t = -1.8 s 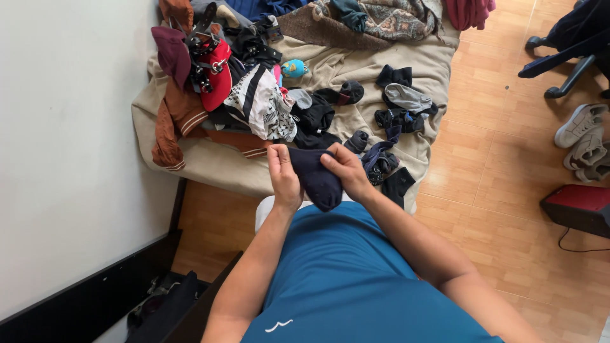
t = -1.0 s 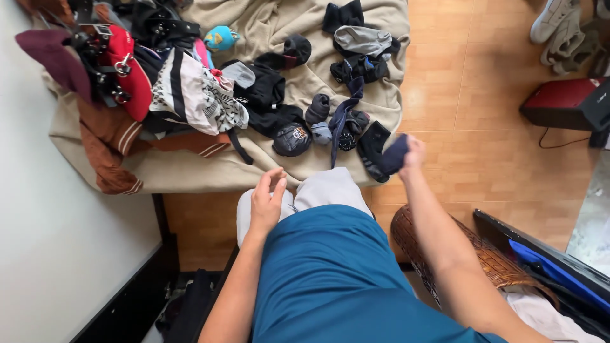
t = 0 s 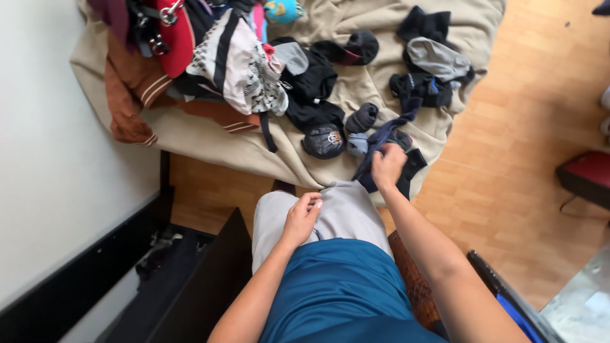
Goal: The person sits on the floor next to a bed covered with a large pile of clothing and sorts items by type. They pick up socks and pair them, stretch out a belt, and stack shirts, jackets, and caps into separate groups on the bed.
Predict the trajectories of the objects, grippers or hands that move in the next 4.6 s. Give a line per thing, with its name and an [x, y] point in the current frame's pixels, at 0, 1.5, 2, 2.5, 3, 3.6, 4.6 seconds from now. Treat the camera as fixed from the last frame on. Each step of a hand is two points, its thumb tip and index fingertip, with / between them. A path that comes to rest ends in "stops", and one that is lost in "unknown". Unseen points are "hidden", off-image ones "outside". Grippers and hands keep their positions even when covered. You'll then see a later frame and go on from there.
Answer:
black T-shirt with white logo: [312, 88] [290, 207] [358, 125] [303, 92] [258, 91] [347, 55] [260, 123]
left hand: [320, 203]/[319, 195] [259, 216]/[284, 207] [162, 248]/[184, 208] [242, 228]/[216, 208] outside [242, 265]/[225, 205] [31, 182]/[20, 178]
right hand: [378, 151]/[387, 146] [334, 191]/[317, 188] [401, 177]/[387, 122] [319, 203]/[297, 148] [405, 127]/[434, 79] unknown

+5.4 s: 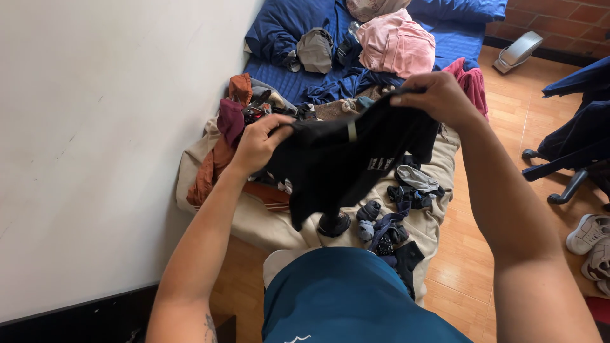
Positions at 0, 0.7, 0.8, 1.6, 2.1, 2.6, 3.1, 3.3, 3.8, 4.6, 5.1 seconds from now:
black T-shirt with white logo: [343, 157] [331, 122] [335, 121] [332, 109] [324, 125] [322, 112] [323, 135] [320, 146] [334, 196] [347, 234] [328, 174]
left hand: [285, 127]/[291, 116] [232, 67]/[231, 78] [248, 109]/[248, 93] [203, 71]/[218, 79] [167, 49]/[170, 63] [175, 51]/[177, 67] [195, 149]/[193, 157] [268, 163]/[270, 161] [321, 185]/[325, 168] [352, 199]/[357, 180] [348, 215]/[364, 195]
right hand: [397, 103]/[400, 96] [433, 64]/[430, 65] [439, 45]/[443, 57] [449, 35]/[444, 43] [463, 35]/[455, 42] [461, 37]/[454, 47] [515, 120]/[496, 111] [416, 192]/[407, 178] [363, 225]/[359, 211] [363, 192]/[377, 169] [363, 232]/[375, 217]

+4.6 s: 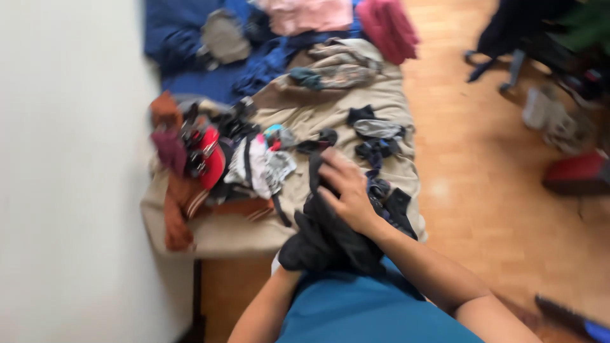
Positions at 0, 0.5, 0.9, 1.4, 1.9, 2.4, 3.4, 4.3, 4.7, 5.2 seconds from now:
black T-shirt with white logo: [329, 233] [287, 179] [403, 234] outside outside outside hidden hidden hidden hidden
gray ankle sock: [285, 139] [285, 139] [285, 139] [285, 139] [285, 139] [285, 139] [285, 139] [287, 219] [294, 234] [301, 221]
turquoise and yellow rolled socks: [274, 131] [274, 131] [274, 131] [274, 131] [274, 131] [274, 131] [274, 131] [274, 131] [273, 136] [354, 174]
left hand: [320, 195]/[317, 173] [323, 211]/[330, 183] [352, 250]/[354, 192] outside/[488, 334] outside [371, 267]/[384, 257] [300, 258]/[302, 254] [268, 209]/[268, 204] [280, 233]/[282, 223] [287, 210]/[287, 201]
right hand: [327, 186]/[330, 157] [345, 215]/[351, 196] [418, 241]/[412, 211] [433, 335]/[447, 320] outside [372, 259]/[372, 257] [277, 168]/[279, 159] [279, 170]/[275, 172] [276, 147]/[271, 146] [350, 170]/[357, 162]

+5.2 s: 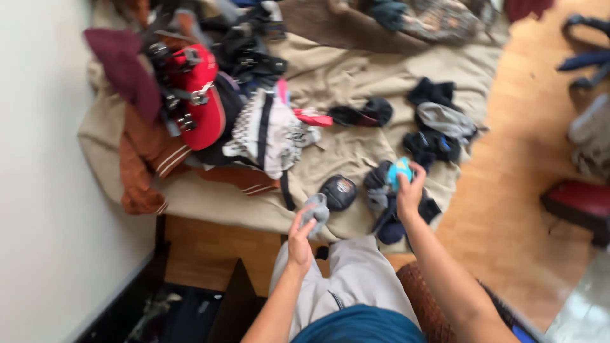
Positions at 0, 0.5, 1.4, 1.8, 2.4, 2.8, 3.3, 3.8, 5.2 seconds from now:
gray ankle sock: [315, 213] [347, 206] [398, 224] [435, 204] [350, 196] [361, 215] [356, 210] [356, 211] [358, 252]
gray ankle sock with striped cuff: [446, 121] [446, 121] [446, 121] [446, 121] [446, 121] [440, 113] [470, 121] [375, 220] [363, 257]
turquoise and yellow rolled socks: [400, 173] [365, 244] [369, 228] stops
left hand: [314, 222]/[315, 206] [347, 216]/[346, 205] [393, 272]/[390, 244] [340, 229]/[328, 215] [372, 210]/[366, 200] [357, 216]/[355, 216] [360, 217]/[358, 217] [374, 232]/[380, 227] [343, 238]/[347, 239]
right hand: [401, 173]/[412, 163] [360, 251]/[372, 233] [462, 233]/[467, 215] [481, 220]/[477, 210] [436, 153]/[433, 149] [449, 120]/[452, 116] [490, 130]/[494, 130] [381, 234]/[383, 222] [380, 265]/[375, 249]

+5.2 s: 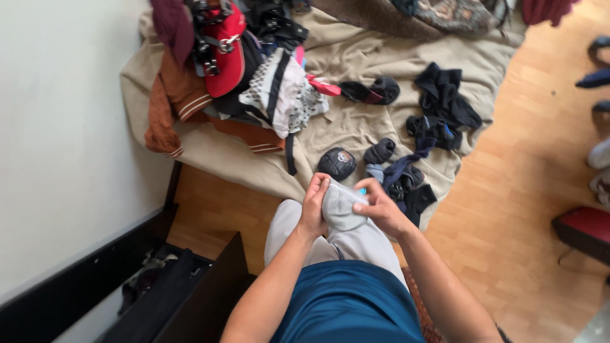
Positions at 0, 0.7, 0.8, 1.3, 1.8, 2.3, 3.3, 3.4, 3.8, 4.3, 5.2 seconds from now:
gray ankle sock: [341, 207] [340, 193] stops
gray ankle sock with striped cuff: [345, 209] [340, 193] stops
turquoise and yellow rolled socks: [362, 191] [351, 199] stops
black sock with maroon patch: [373, 91] [373, 91] [373, 91] [371, 96] [349, 168] [440, 132] [440, 97] stops
bunch of white patterned bandanas: [284, 92] [284, 92] [284, 92] [284, 92] [284, 92] [284, 92] [284, 92] [284, 92] [279, 97] [280, 193] [293, 203]
left hand: [326, 179]/[330, 180] [310, 191]/[311, 188] [309, 193]/[311, 190] [303, 195]/[306, 194] [333, 180]/[335, 169] [353, 179]/[355, 170] [325, 194]/[326, 189] [319, 193]/[319, 188] [280, 181]/[281, 176] [291, 184]/[301, 180] [257, 216]/[245, 207]
right hand: [355, 204]/[354, 192] [351, 192]/[362, 186] [354, 185]/[360, 180] [387, 88]/[404, 92] [353, 156]/[356, 152] [459, 121]/[470, 117] [361, 113]/[365, 112] [322, 101]/[330, 92] [286, 95]/[287, 81] [301, 241]/[293, 238] [347, 228]/[346, 214]

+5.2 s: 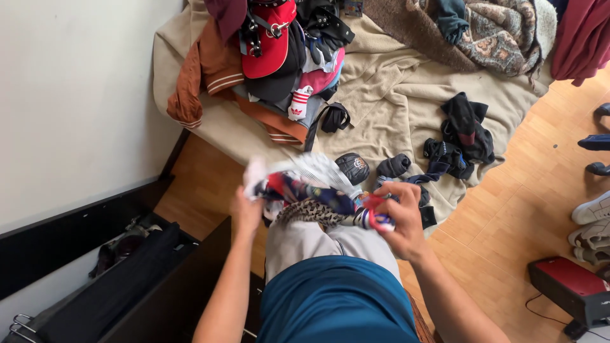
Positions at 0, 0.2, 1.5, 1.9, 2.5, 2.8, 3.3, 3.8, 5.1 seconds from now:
bunch of white patterned bandanas: [310, 193] [302, 184] [313, 192] [241, 143] [309, 248] [294, 170] [275, 176] [260, 151] [259, 206]
black fabric belt: [332, 118] [332, 118] [332, 118] [332, 118] [332, 118] [332, 118] [332, 118] [332, 118] [360, 178]
left hand: [267, 200]/[256, 189] [286, 225]/[270, 174] [388, 219]/[367, 138] [89, 136]/[52, 96] [333, 249]/[328, 192] [278, 206]/[279, 186] [251, 174]/[258, 165] [259, 153]/[259, 128] [374, 214]/[375, 180]
right hand: [373, 224]/[377, 211] [352, 246]/[349, 232] [289, 243]/[276, 225] [355, 182]/[356, 148] [290, 259]/[269, 243] [307, 149]/[307, 130] [296, 182]/[300, 171] [314, 134]/[331, 126] [373, 220]/[390, 179]

